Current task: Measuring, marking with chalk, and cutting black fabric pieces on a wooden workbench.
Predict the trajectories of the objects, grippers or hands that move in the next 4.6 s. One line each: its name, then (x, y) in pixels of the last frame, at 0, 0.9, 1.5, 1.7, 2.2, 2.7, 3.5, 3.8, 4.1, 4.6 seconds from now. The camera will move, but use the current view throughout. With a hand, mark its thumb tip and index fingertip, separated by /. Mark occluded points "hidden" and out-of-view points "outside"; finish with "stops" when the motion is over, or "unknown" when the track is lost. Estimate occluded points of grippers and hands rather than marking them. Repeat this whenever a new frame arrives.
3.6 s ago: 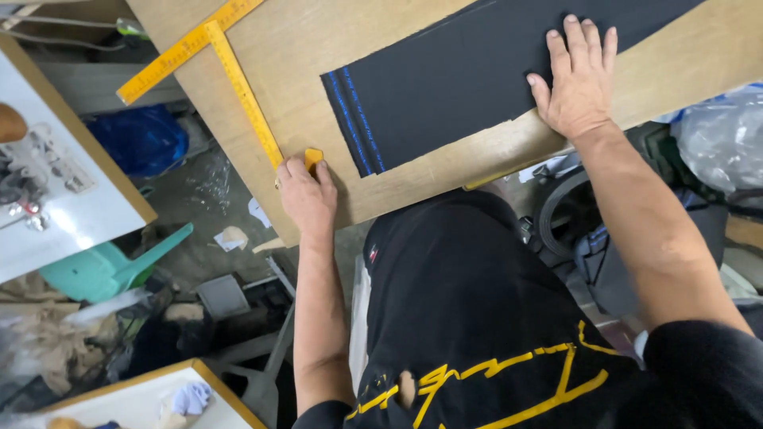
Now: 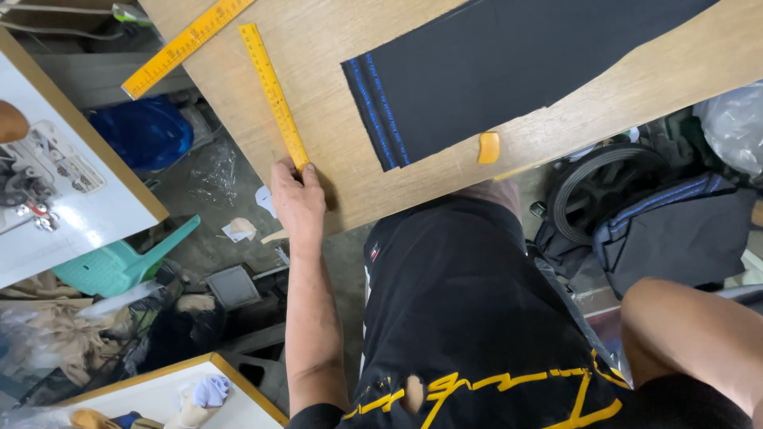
short yellow ruler: (278, 105) (278, 116) (274, 110) (276, 109) (280, 120) (274, 121) (282, 115) (327, 110) (368, 74) (361, 69)
yellow tailor's chalk: (489, 148) (487, 150) (490, 149) (489, 153) (490, 150) (471, 131) (464, 138) stops
left hand: (306, 168)/(295, 165) (299, 170)/(291, 167) (300, 171)/(293, 168) (301, 170)/(292, 167) (302, 169)/(291, 166) (302, 171)/(291, 169) (300, 171)/(294, 167) (301, 159)/(302, 150) (323, 101)/(323, 90) (323, 84)/(325, 72)

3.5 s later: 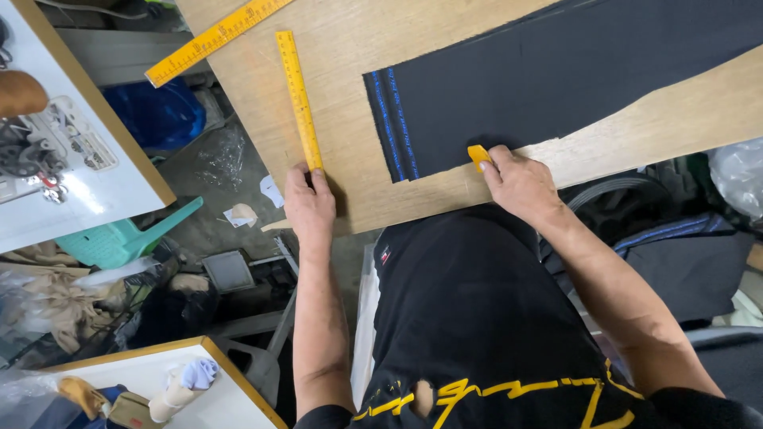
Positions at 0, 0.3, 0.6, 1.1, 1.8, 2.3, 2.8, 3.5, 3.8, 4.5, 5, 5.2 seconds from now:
short yellow ruler: (303, 114) (349, 115) (393, 85) (387, 79) (401, 74) (411, 70) (407, 69) (412, 71) (412, 72) (358, 92) (366, 89) (368, 89)
yellow tailor's chalk: (479, 156) (479, 155) (478, 156) (476, 155) (475, 157) (477, 154) (473, 170) (469, 172) (470, 175) (468, 94) (466, 87) (467, 81)
left hand: (315, 170)/(308, 166) (318, 161)/(320, 151) (346, 107)/(347, 96) (348, 90)/(352, 78) (359, 86)/(358, 82) (364, 84)/(364, 78) (364, 84)/(360, 79) (362, 86)/(359, 80) (360, 88)/(360, 81) (312, 106)/(313, 99) (318, 101)/(318, 95) (319, 102)/(318, 94)
right hand: (483, 166)/(492, 164) (483, 166)/(494, 162) (476, 165)/(494, 161) (474, 163)/(494, 163) (476, 164)/(493, 162) (474, 165)/(492, 164) (471, 179)/(484, 178) (472, 182)/(484, 178) (475, 183)/(482, 177) (473, 103)/(478, 97) (469, 93)/(476, 91) (470, 87)/(476, 86)

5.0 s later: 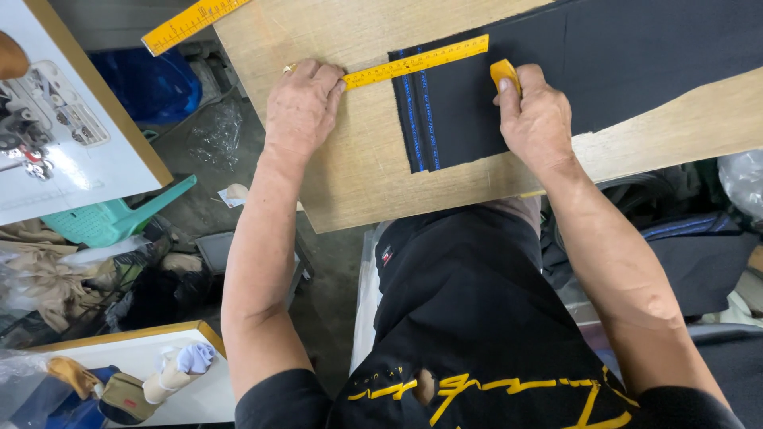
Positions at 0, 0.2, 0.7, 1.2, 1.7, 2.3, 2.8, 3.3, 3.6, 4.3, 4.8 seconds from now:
short yellow ruler: (391, 70) (392, 71) (391, 72) (388, 72) (389, 71) (388, 71) (388, 70) (463, 36) (473, 28) (324, 104) (348, 119)
yellow tailor's chalk: (503, 74) (505, 68) (502, 60) (499, 58) (544, 68) (497, 94) (494, 57) (491, 56) (490, 52) outside outside
left hand: (338, 82)/(337, 74) (339, 83)/(338, 74) (339, 84)/(337, 76) (339, 84)/(340, 77) (340, 83)/(340, 75) (339, 82)/(340, 76) (339, 80)/(338, 75) (472, 58)/(444, 44) (479, 45)/(455, 20) (331, 157)/(321, 150) (463, 113)/(451, 91)
right hand: (506, 81)/(512, 78) (508, 75)/(513, 73) (505, 66)/(511, 70) (508, 68)/(510, 61) (565, 67)/(527, 50) (498, 86)/(494, 85) (494, 65)/(498, 77) (491, 63)/(504, 76) (495, 69)/(505, 81) outside outside

